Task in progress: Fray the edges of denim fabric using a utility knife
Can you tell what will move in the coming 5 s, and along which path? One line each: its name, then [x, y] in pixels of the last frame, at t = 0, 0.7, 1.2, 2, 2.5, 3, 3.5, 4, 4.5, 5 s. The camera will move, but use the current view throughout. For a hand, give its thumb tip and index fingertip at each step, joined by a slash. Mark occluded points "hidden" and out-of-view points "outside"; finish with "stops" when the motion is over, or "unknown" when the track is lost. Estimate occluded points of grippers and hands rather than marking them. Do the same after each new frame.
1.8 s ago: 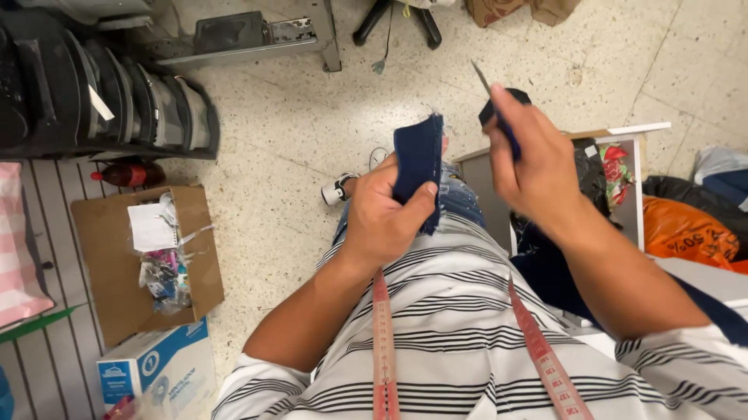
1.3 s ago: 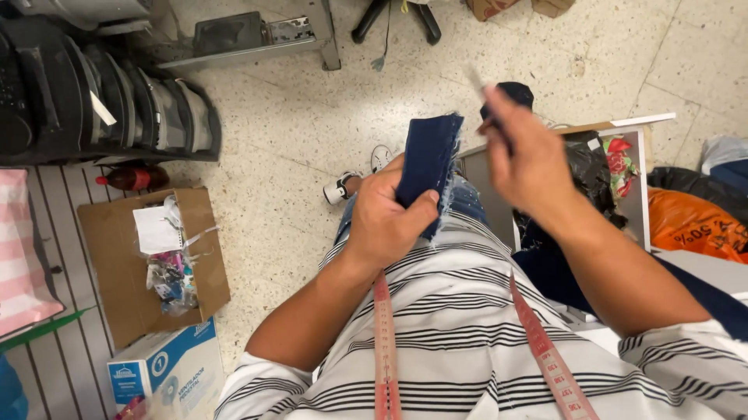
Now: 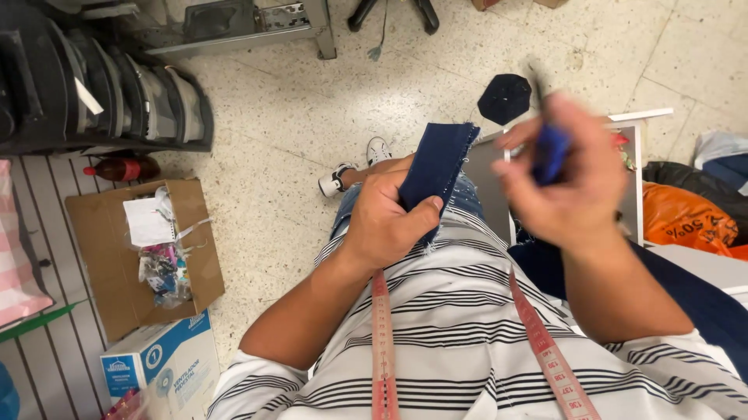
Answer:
dark blue denim band: [437, 169] [441, 172] [447, 174] [445, 180] [449, 181] [449, 183] [451, 187] [433, 184] [424, 184] [435, 170]
blue utility knife: [549, 142] [691, 74] [546, 141] [563, 148] [530, 150] [663, 95] [633, 93] [498, 173] [488, 192] [471, 177]
left hand: [439, 201]/[414, 213] [442, 203]/[419, 214] [448, 209]/[426, 218] [438, 219]/[419, 224] [441, 226]/[422, 230] [436, 228]/[409, 229] [437, 227]/[414, 228] [443, 203]/[451, 203] [447, 191]/[453, 202] [436, 204]/[423, 211]
right hand: [505, 151]/[567, 92] [633, 50]/[670, 42] [496, 159]/[542, 108] [509, 157]/[558, 112] [482, 165]/[519, 121] [640, 88]/[655, 57] [583, 86]/[599, 85] [495, 192]/[492, 154] [484, 200]/[472, 158] [478, 188]/[458, 147]

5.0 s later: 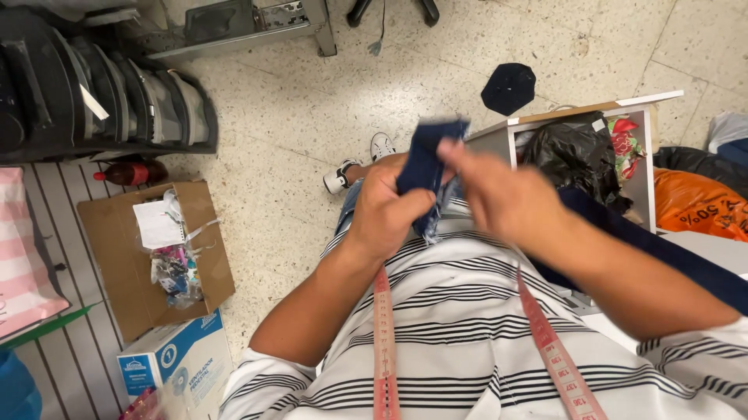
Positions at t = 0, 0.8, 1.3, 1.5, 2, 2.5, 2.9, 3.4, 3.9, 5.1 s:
dark blue denim band: [429, 163] [442, 156] [411, 156] [418, 150] [413, 139] [406, 144] [425, 151] [445, 167] [446, 168] [433, 162]
blue utility knife: [467, 169] [505, 94] [493, 143] [489, 164] [509, 132] [512, 121] [473, 185] [537, 151] [524, 154] [502, 133]
left hand: [432, 198]/[419, 206] [436, 240]/[443, 187] [419, 170]/[414, 189] [423, 171]/[421, 184] [428, 168]/[422, 180] [439, 168]/[429, 180] [444, 177]/[434, 174] [446, 191]/[459, 187] [449, 194]/[442, 211] [442, 199]/[436, 189]
right hand: [475, 180]/[453, 139] [471, 99]/[490, 48] [471, 183]/[448, 141] [491, 162]/[480, 119] [498, 161]/[488, 119] [496, 154]/[485, 112] [488, 183]/[469, 150] [486, 185]/[576, 102] [476, 191]/[532, 111] [469, 145]/[479, 89]

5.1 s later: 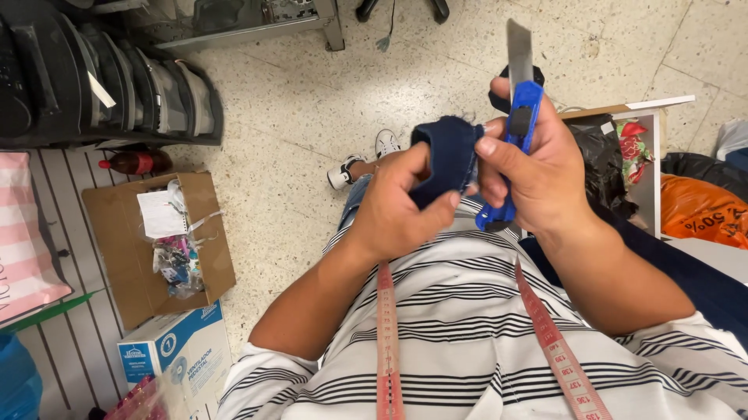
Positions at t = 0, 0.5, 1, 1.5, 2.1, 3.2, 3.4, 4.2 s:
dark blue denim band: [445, 157] [425, 154] [423, 151] [434, 164] [435, 162] [436, 163] [442, 164] [447, 165]
blue utility knife: [517, 131] [469, 179] [481, 189] [489, 194] [531, 162] [544, 119] [520, 122] [529, 134]
left hand: [453, 196]/[447, 186] [445, 174]/[443, 177] [449, 169]/[441, 174] [456, 182]/[447, 188] [462, 179]/[451, 187] [452, 192]/[431, 209] [456, 200]/[440, 211] [460, 205]/[432, 218]
right hand: [484, 141]/[494, 86] [479, 191]/[461, 155] [481, 182]/[467, 151] [487, 194]/[477, 166] [506, 160]/[502, 131] [506, 150]/[554, 97] [482, 151]/[521, 93] [481, 163]/[521, 101]

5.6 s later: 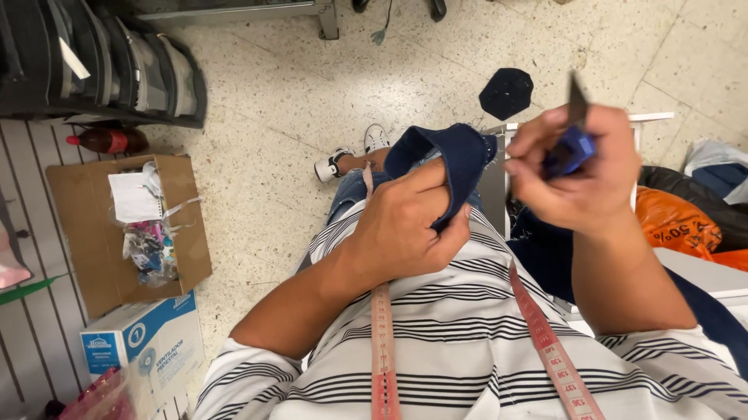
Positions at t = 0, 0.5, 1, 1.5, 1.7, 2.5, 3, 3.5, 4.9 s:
dark blue denim band: [456, 166] [457, 166] [450, 159] [451, 159] [452, 152] [446, 148] [449, 152] [458, 151] [431, 142]
blue utility knife: [570, 145] [651, 86] [507, 122] [561, 126] [533, 131] [549, 125] [548, 120] [526, 150] [537, 105]
left hand: [466, 205]/[440, 216] [464, 210]/[448, 217] [459, 176]/[450, 182] [465, 178]/[446, 190] [464, 177]/[447, 191] [461, 181]/[440, 189] [462, 179]/[441, 189] [474, 189]/[460, 189] [425, 187]/[431, 175]
right hand: [511, 162]/[557, 120] [599, 90]/[615, 72] [506, 132]/[500, 98] [526, 161]/[530, 119] [515, 167]/[510, 136] [528, 160]/[521, 126] [527, 152]/[522, 116] [488, 160]/[526, 123] [515, 130]/[522, 88]

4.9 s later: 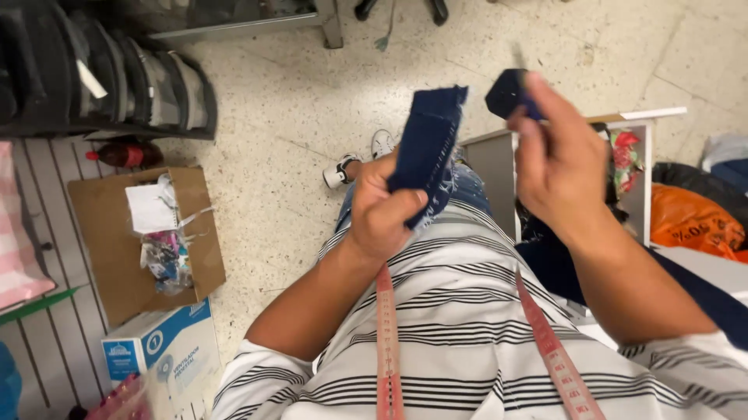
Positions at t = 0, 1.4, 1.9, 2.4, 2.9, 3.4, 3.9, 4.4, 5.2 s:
dark blue denim band: [428, 149] [449, 151] [419, 152] [424, 150] [424, 141] [438, 167] [409, 170] [457, 192] [436, 144]
blue utility knife: [532, 107] [512, 123] [484, 170] [532, 103] [503, 109] [544, 90] [482, 150] [482, 142] [501, 108]
left hand: [424, 194]/[430, 182] [426, 201]/[440, 148] [433, 178]/[436, 159] [428, 179]/[422, 189] [431, 170]/[429, 174] [417, 200]/[446, 176] [360, 167]/[379, 142] [417, 210]/[441, 202] [444, 170]/[437, 184]
right hand: [512, 133]/[515, 91] [495, 112]/[502, 72] [490, 172]/[480, 124] [500, 130]/[500, 88] [494, 135]/[487, 98] [511, 118]/[522, 45] [495, 230]/[456, 183] [487, 174]/[456, 154] [493, 138]/[488, 101]

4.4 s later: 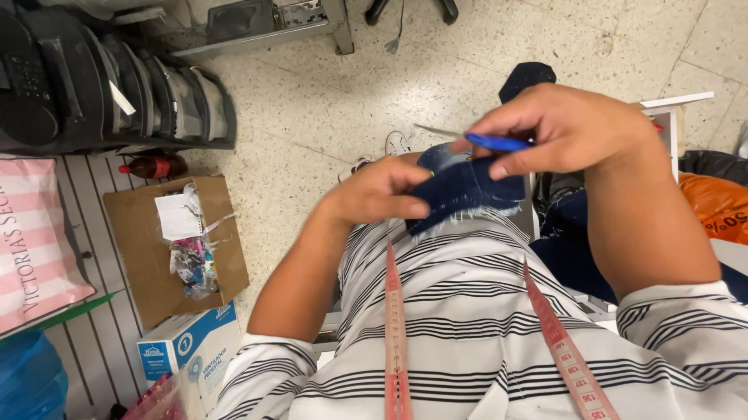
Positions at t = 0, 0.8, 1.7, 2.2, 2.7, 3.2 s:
dark blue denim band: [464, 190] [443, 144] [486, 243] [520, 133] [448, 88] [516, 135]
blue utility knife: [489, 141] [508, 106] [458, 188] [619, 47] [625, 62] [577, 83]
left hand: [425, 209]/[450, 201] [451, 169]/[445, 183] [457, 243]/[490, 247] [452, 229]/[449, 216] [313, 65]/[297, 19] [494, 176]/[491, 116]
right hand: [493, 172]/[463, 154] [501, 137]/[494, 101] [485, 226]/[414, 154] [583, 46]/[592, 39] [565, 56]/[597, 30] [524, 91]/[546, 59]

